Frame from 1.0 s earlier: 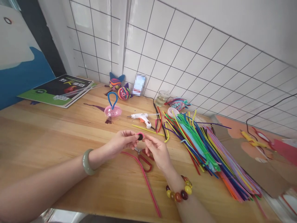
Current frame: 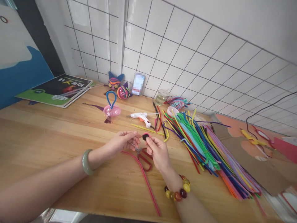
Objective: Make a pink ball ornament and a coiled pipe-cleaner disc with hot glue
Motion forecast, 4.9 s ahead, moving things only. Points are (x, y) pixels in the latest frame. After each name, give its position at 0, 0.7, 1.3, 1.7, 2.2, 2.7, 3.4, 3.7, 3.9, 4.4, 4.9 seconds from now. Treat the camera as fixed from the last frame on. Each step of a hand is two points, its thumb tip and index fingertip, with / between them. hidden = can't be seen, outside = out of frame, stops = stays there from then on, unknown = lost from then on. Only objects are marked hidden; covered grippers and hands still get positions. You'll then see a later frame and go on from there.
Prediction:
black and pink coiled pipe-cleaner disc: (145, 137) (142, 139) (141, 140) (139, 140) (137, 136) (135, 131) (138, 134) (138, 135) (143, 145) (143, 151) (142, 146)
short light blue pipe cleaner: (184, 141) (184, 141) (184, 141) (184, 141) (180, 134) (181, 130) (156, 147) (149, 146) (149, 143) (153, 138) (160, 144)
left hand: (138, 133)/(142, 138) (140, 139)/(141, 141) (140, 138)/(141, 141) (140, 137)/(139, 141) (137, 133)/(137, 137) (134, 129)/(135, 132) (138, 132)/(138, 136) (139, 133)/(138, 138) (142, 141)/(143, 145) (144, 147)/(144, 152) (142, 143)/(142, 147)
right hand: (148, 138)/(146, 142) (142, 142)/(140, 145) (144, 140)/(142, 147) (143, 140)/(141, 150) (176, 134)/(177, 134) (183, 132)/(181, 132) (162, 132)/(158, 134) (157, 137)/(154, 133) (159, 134)/(155, 132) (163, 132)/(161, 133) (171, 130)/(163, 133)

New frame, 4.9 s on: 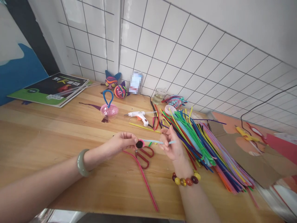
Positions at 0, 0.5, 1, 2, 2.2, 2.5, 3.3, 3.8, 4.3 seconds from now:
black and pink coiled pipe-cleaner disc: (140, 144) (140, 156) (140, 153) (140, 150) (141, 147) (140, 146) (140, 147) stops
short light blue pipe cleaner: (157, 142) (158, 144) (161, 157) (152, 146) stops
left hand: (139, 141)/(140, 145) (141, 152)/(142, 156) (140, 148)/(141, 152) (142, 146)/(140, 151) (142, 146)/(142, 148) (142, 148)/(141, 142) (142, 148)/(142, 146) (143, 148)/(142, 147) (143, 150)/(142, 145)
right hand: (168, 128)/(160, 131) (148, 149)/(142, 147) (148, 149)/(145, 150) (143, 146)/(140, 150) (144, 144)/(141, 148) (143, 145)/(139, 148) stops

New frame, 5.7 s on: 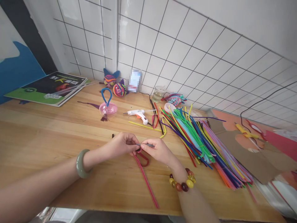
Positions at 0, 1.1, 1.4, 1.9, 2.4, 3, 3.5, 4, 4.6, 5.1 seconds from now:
black and pink coiled pipe-cleaner disc: (139, 149) (136, 138) (137, 137) stops
short light blue pipe cleaner: (151, 146) (142, 136) (143, 149) (135, 147) (133, 147) (133, 147) (136, 148) (138, 147) stops
left hand: (141, 148)/(140, 148) (138, 134)/(137, 137) (138, 134)/(137, 137) (138, 134)/(137, 137) (137, 135)/(136, 137) (136, 136)/(137, 136) (136, 138)/(137, 139) (136, 136)/(137, 137) stops
right hand: (142, 145)/(139, 150) (146, 138)/(141, 138) (143, 138)/(139, 143) (139, 140)/(136, 139) (139, 140)/(136, 139) (140, 139)/(137, 139) (141, 139)/(138, 137) (141, 138)/(139, 134) (142, 138)/(141, 138) (141, 137)/(141, 139)

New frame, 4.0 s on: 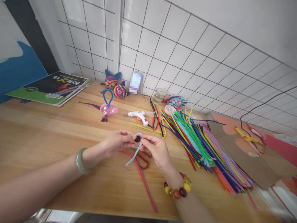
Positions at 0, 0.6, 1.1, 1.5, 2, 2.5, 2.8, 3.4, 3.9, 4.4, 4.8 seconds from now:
black and pink coiled pipe-cleaner disc: (138, 139) (139, 139) (139, 139) (139, 138) (139, 138) (138, 138) (137, 143) (138, 142) (137, 146) stops
left hand: (137, 138)/(138, 139) (138, 138)/(139, 139) (136, 137)/(139, 139) (136, 137)/(140, 138) (136, 136)/(139, 139) (136, 135)/(139, 138) (137, 139)/(138, 143) (139, 144)/(141, 147) (138, 146)/(138, 147) stops
right hand: (142, 140)/(139, 136) (142, 140)/(141, 140) (142, 139)/(141, 141) (142, 139)/(142, 140) (142, 138)/(141, 139) (141, 140)/(140, 139) (142, 140)/(140, 139) (141, 141)/(139, 141) (141, 144)/(137, 141) (142, 145)/(137, 144) (142, 145)/(137, 144)

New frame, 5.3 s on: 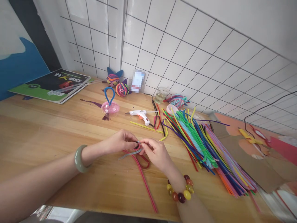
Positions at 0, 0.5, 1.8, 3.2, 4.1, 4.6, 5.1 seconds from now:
black and pink coiled pipe-cleaner disc: (138, 145) (137, 144) (130, 127) (127, 132) stops
short light blue pipe cleaner: (137, 152) (137, 153) (131, 154) stops
white hot glue gun: (141, 115) (141, 115) (152, 111) (157, 140) stops
left hand: (138, 146)/(141, 148) (137, 143)/(139, 146) (134, 128)/(130, 127) (134, 133)/(134, 134) stops
right hand: (144, 144)/(138, 144) (143, 144)/(139, 142) (152, 117)/(151, 115) (157, 149)/(156, 146) (156, 149)/(157, 144) stops

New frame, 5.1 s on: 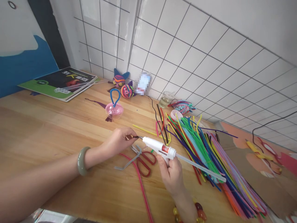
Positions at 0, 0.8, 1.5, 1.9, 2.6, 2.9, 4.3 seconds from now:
black and pink coiled pipe-cleaner disc: (129, 137) (130, 137) (129, 137) (129, 137) (135, 135) (136, 135) (139, 137)
short light blue pipe cleaner: (132, 160) (132, 160) (132, 160) (132, 160) (132, 160) (132, 160) (140, 158)
white hot glue gun: (160, 148) (159, 148) (160, 148) (161, 147) (169, 139) (162, 134) (149, 132)
right hand: (159, 157)/(160, 150) (159, 158)/(160, 150) (159, 157)/(161, 150) (161, 157)/(161, 154) (172, 145)/(167, 148) (165, 137)/(163, 143) (151, 144)/(147, 141)

